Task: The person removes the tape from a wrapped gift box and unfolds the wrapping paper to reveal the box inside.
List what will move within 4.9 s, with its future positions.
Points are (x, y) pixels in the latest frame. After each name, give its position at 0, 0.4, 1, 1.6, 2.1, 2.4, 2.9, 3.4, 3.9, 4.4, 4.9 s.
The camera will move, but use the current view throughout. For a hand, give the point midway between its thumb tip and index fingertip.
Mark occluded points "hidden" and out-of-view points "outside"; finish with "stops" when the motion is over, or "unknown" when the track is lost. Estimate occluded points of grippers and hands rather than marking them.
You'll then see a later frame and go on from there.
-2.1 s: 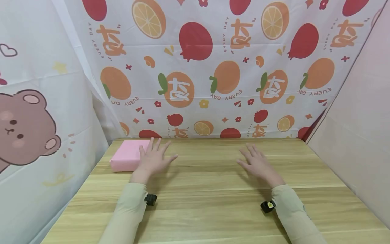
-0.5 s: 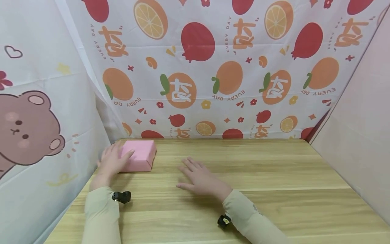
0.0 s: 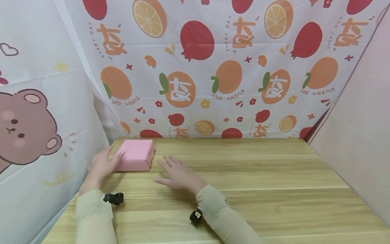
gift box in pink wrapping paper: (134, 155) (134, 155) (137, 156) (145, 155) (154, 154) (160, 155) (172, 155) (185, 157) (195, 160) (205, 164) (216, 166)
left hand: (106, 148) (109, 152) (112, 153) (121, 152) (132, 152) (138, 153) (151, 154) (164, 158) (173, 165) (182, 170) (193, 167)

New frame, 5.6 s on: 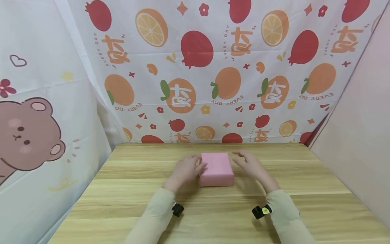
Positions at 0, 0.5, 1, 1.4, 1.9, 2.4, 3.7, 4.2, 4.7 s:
gift box in pink wrapping paper: (216, 169) (216, 169) (216, 170) (217, 167) (219, 164) (218, 162) (219, 159) (219, 165) (219, 168)
left hand: (194, 161) (188, 155) (192, 159) (193, 156) (194, 153) (194, 150) (194, 154) (194, 157) (196, 163)

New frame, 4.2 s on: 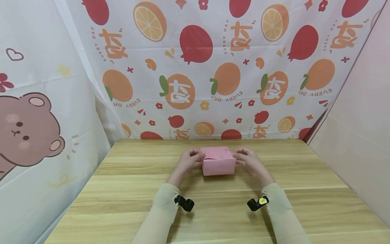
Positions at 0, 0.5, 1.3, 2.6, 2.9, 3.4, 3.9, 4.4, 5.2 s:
right hand: (223, 154) (221, 159) (219, 155) (219, 156) (223, 155) (226, 156) (227, 158) (228, 159) (237, 155)

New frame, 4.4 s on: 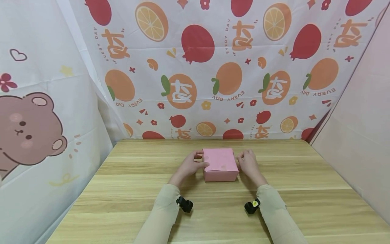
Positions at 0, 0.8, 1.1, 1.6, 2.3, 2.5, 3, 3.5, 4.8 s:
right hand: (229, 159) (239, 155) (240, 154) (235, 153) (229, 154) (228, 154) (225, 156) (219, 158) (216, 157)

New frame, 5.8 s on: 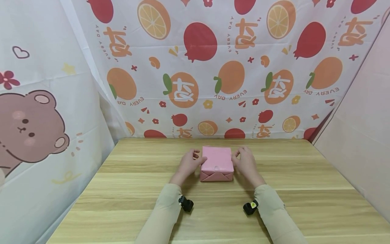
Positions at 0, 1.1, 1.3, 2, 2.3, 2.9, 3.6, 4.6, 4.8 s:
right hand: (225, 158) (224, 155) (224, 155) (225, 155) (222, 155) (217, 155) (220, 156) (229, 155) (231, 155)

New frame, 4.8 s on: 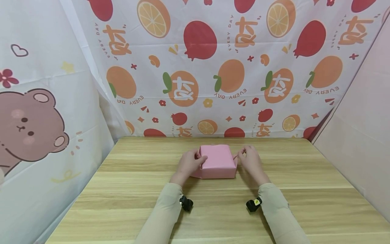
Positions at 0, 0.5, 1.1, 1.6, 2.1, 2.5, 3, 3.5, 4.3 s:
left hand: (193, 160) (192, 160) (193, 159) (193, 158) (194, 155) (196, 148) (203, 154) (202, 170) (204, 203)
right hand: (231, 154) (233, 153) (221, 148) (215, 145) (215, 146) (217, 148) (221, 155) (231, 167) (229, 202)

